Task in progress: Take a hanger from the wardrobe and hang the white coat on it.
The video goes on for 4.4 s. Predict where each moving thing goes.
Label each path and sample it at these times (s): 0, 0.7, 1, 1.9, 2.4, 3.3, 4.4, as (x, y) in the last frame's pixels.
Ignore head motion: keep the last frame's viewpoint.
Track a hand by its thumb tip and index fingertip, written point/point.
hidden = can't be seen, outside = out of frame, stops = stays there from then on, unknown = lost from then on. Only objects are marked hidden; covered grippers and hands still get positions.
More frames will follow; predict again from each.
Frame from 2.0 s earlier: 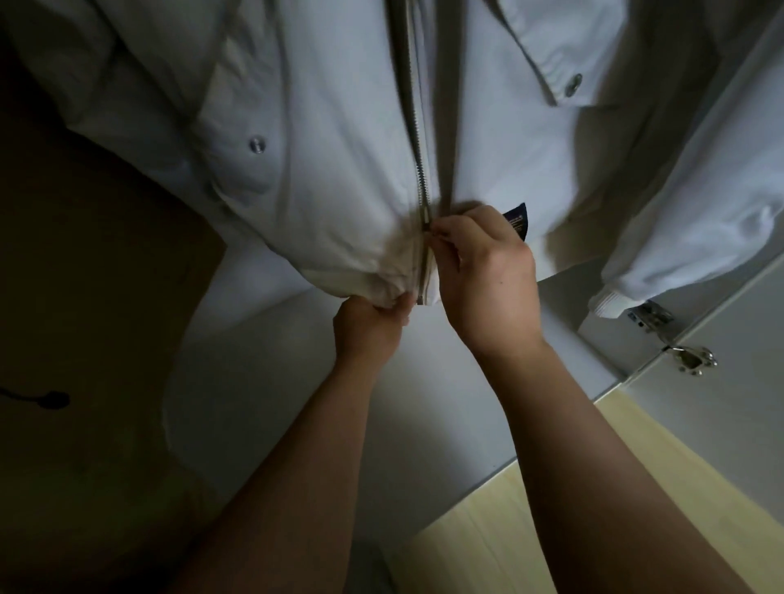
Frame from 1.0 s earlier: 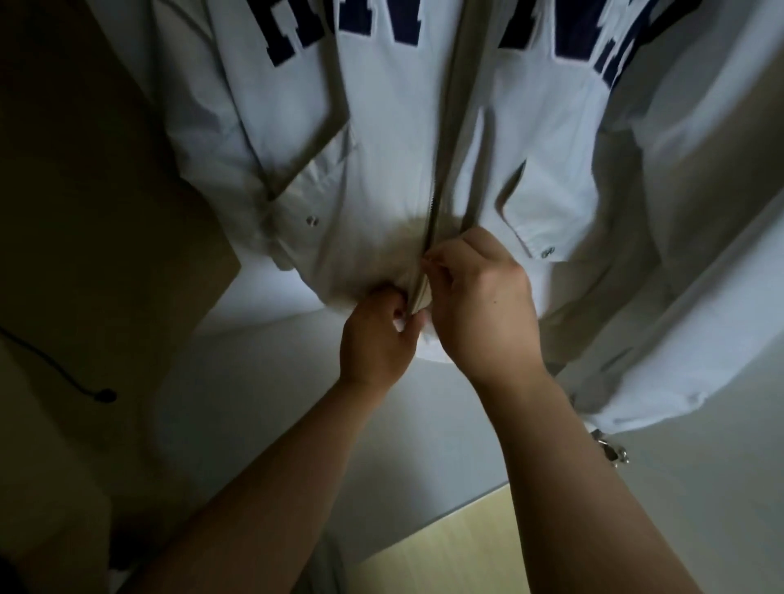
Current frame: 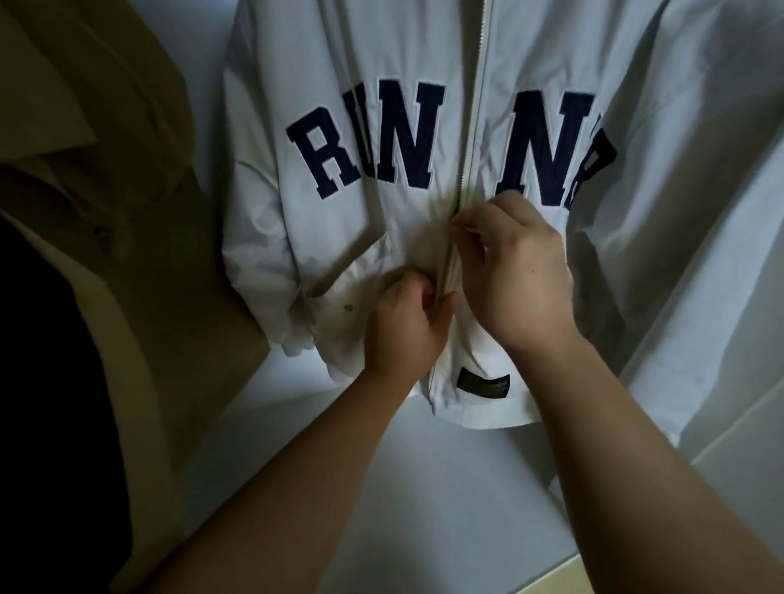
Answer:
white RUNNER jacket: (453, 196) (463, 171) (473, 186) (489, 200) (464, 194) (474, 173) (471, 131)
left hand: (452, 291)/(428, 303) (449, 239)/(432, 255) (475, 181)/(451, 193) (503, 69)/(475, 97) outside outside outside
right hand: (472, 223)/(470, 235) (498, 119)/(493, 126) (508, 79)/(499, 85) outside outside outside outside

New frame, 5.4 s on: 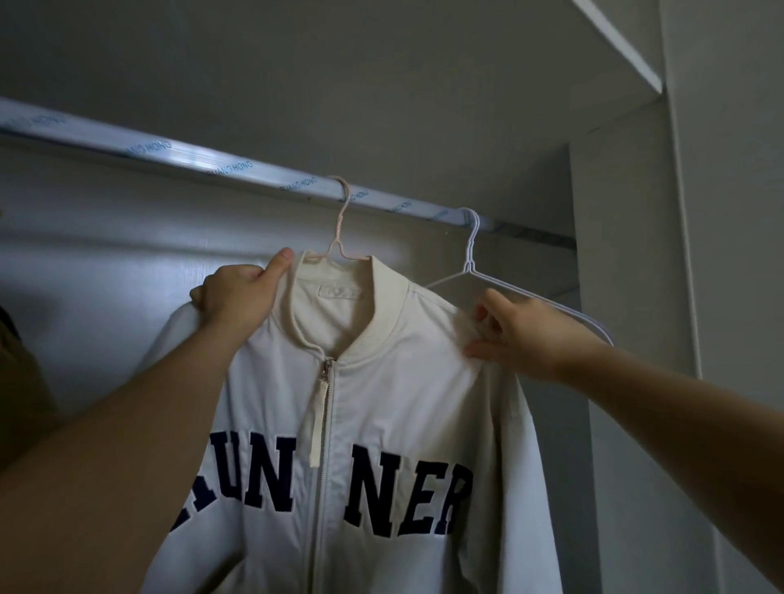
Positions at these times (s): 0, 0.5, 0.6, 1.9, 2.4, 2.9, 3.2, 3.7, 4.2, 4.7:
white RUNNER jacket: (337, 472) (347, 495) (351, 493) (325, 477) (305, 479) (313, 486) (333, 518) (349, 527) (342, 538) outside
pink hanger: (337, 245) (337, 245) (337, 245) (337, 245) (337, 245) (337, 245) (337, 245) (337, 245) (323, 235) (235, 170)
left hand: (286, 249)/(262, 297) (276, 248)/(255, 301) (275, 250)/(256, 300) (242, 243)/(250, 300) (218, 270)/(213, 294) (187, 271)/(178, 328) (141, 309)/(150, 368) (158, 321)/(142, 327) (395, 253)/(371, 283) (279, 231)/(246, 253)
right hand: (464, 351)/(485, 321) (495, 310)/(512, 332) (502, 296)/(516, 317) (416, 242)/(419, 266) (401, 259)/(414, 285) (429, 268)/(445, 299) (484, 309)/(493, 332) (486, 298)/(496, 320) (445, 317)/(453, 353) (311, 315)/(331, 373)

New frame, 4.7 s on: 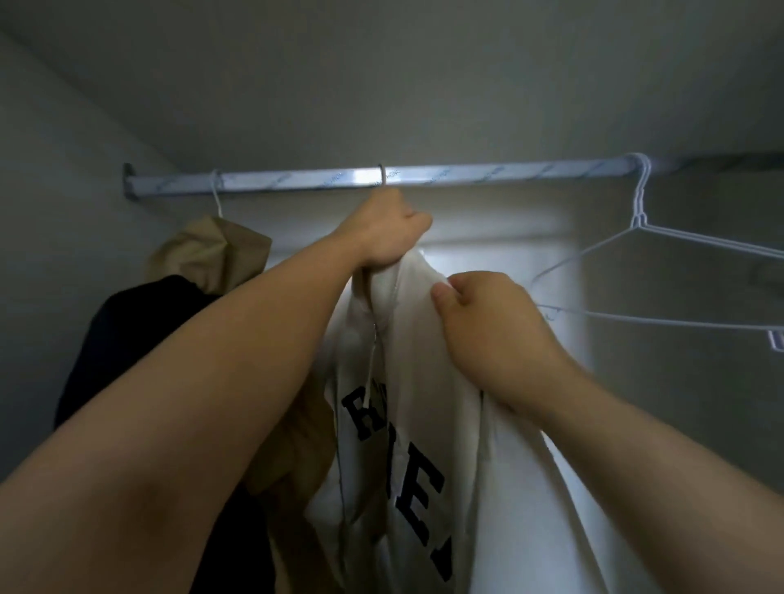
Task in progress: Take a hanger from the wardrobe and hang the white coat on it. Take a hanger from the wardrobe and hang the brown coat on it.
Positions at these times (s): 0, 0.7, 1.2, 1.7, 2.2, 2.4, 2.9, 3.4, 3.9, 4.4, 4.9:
white RUNNER jacket: (429, 447) (483, 405) (483, 405) (483, 405) (483, 405) (483, 405) (483, 405) (483, 405) (483, 405) (483, 405) hidden
pink hanger: (383, 181) (360, 228) (360, 228) (360, 228) (360, 228) (360, 228) (360, 228) (360, 228) hidden hidden hidden
white wire hanger: (639, 263) (712, 267) (662, 274) (635, 272) (527, 265) (489, 281) (422, 311) (498, 349) (692, 478) hidden hidden
left hand: (420, 220)/(398, 242) (657, 255)/(641, 279) (682, 339)/(710, 333) (687, 270)/(693, 280) (627, 239)/(650, 238) (593, 274)/(610, 268) (461, 325)/(470, 308) (560, 344)/(562, 345) (629, 427)/(654, 442) unknown
right hand: (440, 282)/(457, 326) (711, 279)/(701, 290) outside outside (748, 292)/(745, 279) (701, 358)/(660, 300) (550, 386)/(494, 327) (650, 470)/(629, 440) outside unknown

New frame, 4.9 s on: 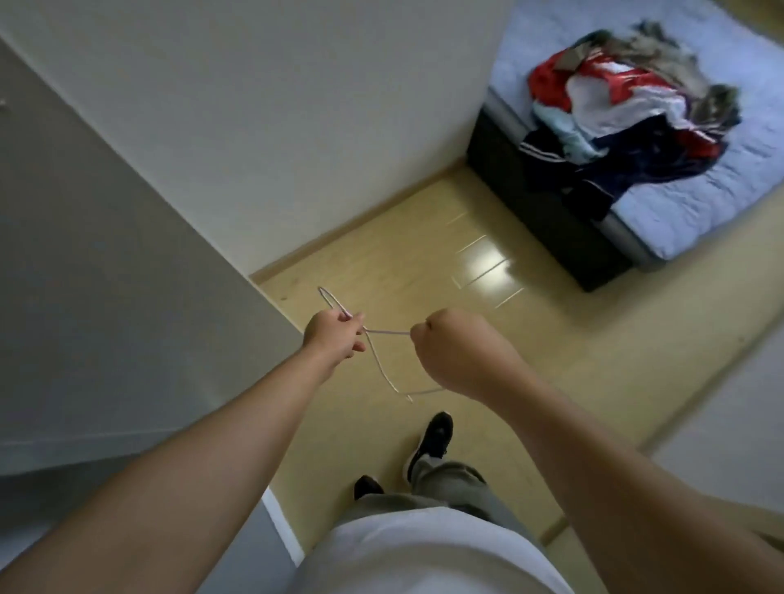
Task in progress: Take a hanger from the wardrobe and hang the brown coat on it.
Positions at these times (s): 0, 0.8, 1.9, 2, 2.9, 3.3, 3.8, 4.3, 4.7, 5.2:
white wire hanger: (386, 353) (653, 109) outside outside outside outside outside outside outside outside
brown coat: (655, 61) (655, 61) (655, 61) (655, 61) (655, 61) (655, 61) (655, 61) (658, 75) (718, 36) outside
left hand: (361, 315)/(358, 329) (649, 53)/(652, 62) outside outside outside outside (741, 97)/(729, 102) (701, 114)/(689, 114) (776, 48)/(773, 44) outside
right hand: (428, 327)/(435, 357) (683, 110)/(674, 141) outside outside outside outside outside outside outside outside

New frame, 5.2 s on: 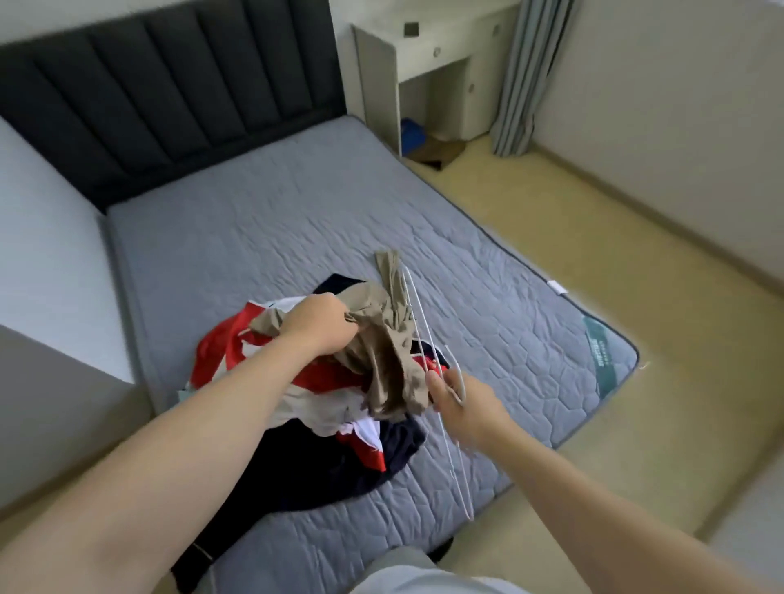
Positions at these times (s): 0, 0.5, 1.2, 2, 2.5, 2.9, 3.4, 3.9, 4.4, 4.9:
white wire hanger: (437, 386) (513, 343) (503, 294) (473, 432) (480, 410) (489, 379) (483, 344) (474, 338) (479, 351) (453, 336)
brown coat: (374, 337) (419, 375) (418, 431) (390, 444) (436, 420) (442, 393) (428, 361) (406, 366) (398, 383) (402, 355)
left hand: (354, 319)/(342, 331) (499, 272)/(466, 298) (401, 323)/(406, 337) (340, 372)/(344, 346) (436, 382)/(451, 335) (442, 301)/(437, 296) (439, 311)/(457, 250) (477, 273)/(437, 280) (500, 277)/(426, 301) (470, 246)/(444, 277)
right hand: (430, 370)/(440, 401) (445, 389)/(475, 365) (491, 306)/(510, 332) (480, 398)/(501, 416) (476, 356)/(471, 321) (490, 325)/(485, 333) (490, 285)/(505, 304) (509, 287)/(496, 285) (489, 325)/(468, 327) (467, 363)/(451, 349)

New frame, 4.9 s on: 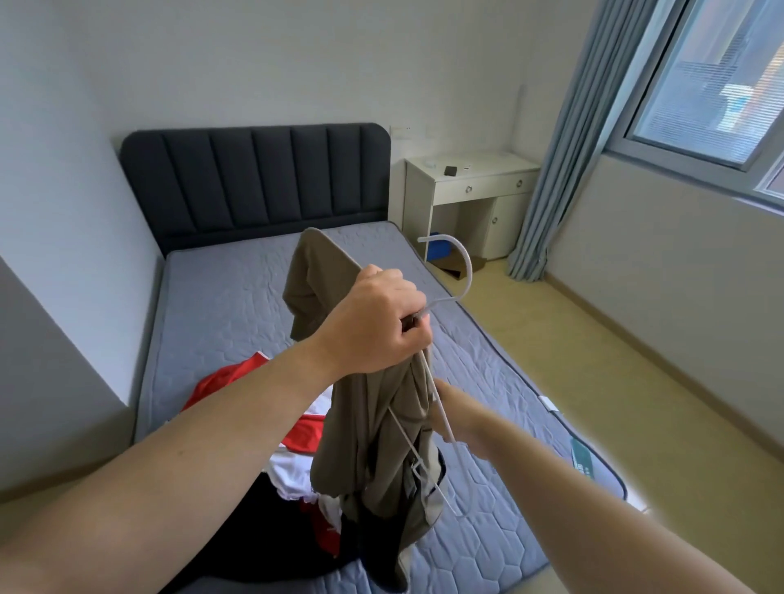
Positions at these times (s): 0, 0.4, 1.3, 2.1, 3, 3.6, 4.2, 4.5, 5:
white wire hanger: (398, 367) (351, 332) (287, 290) (314, 344) (345, 360) (310, 364) outside outside hidden
brown coat: (374, 410) (364, 399) (324, 385) (353, 414) (359, 429) (329, 428) outside outside hidden
left hand: (422, 307)/(398, 322) (376, 288)/(341, 297) (296, 232)/(275, 252) (317, 296)/(286, 314) (371, 305)/(337, 325) (325, 313)/(286, 336) outside outside unknown
right hand: (419, 415)/(410, 403) (427, 375)/(445, 379) (439, 409)/(464, 380) (480, 358)/(486, 365) (390, 322)/(395, 319) (362, 378)/(343, 323) (28, 522)/(59, 407) outside unknown

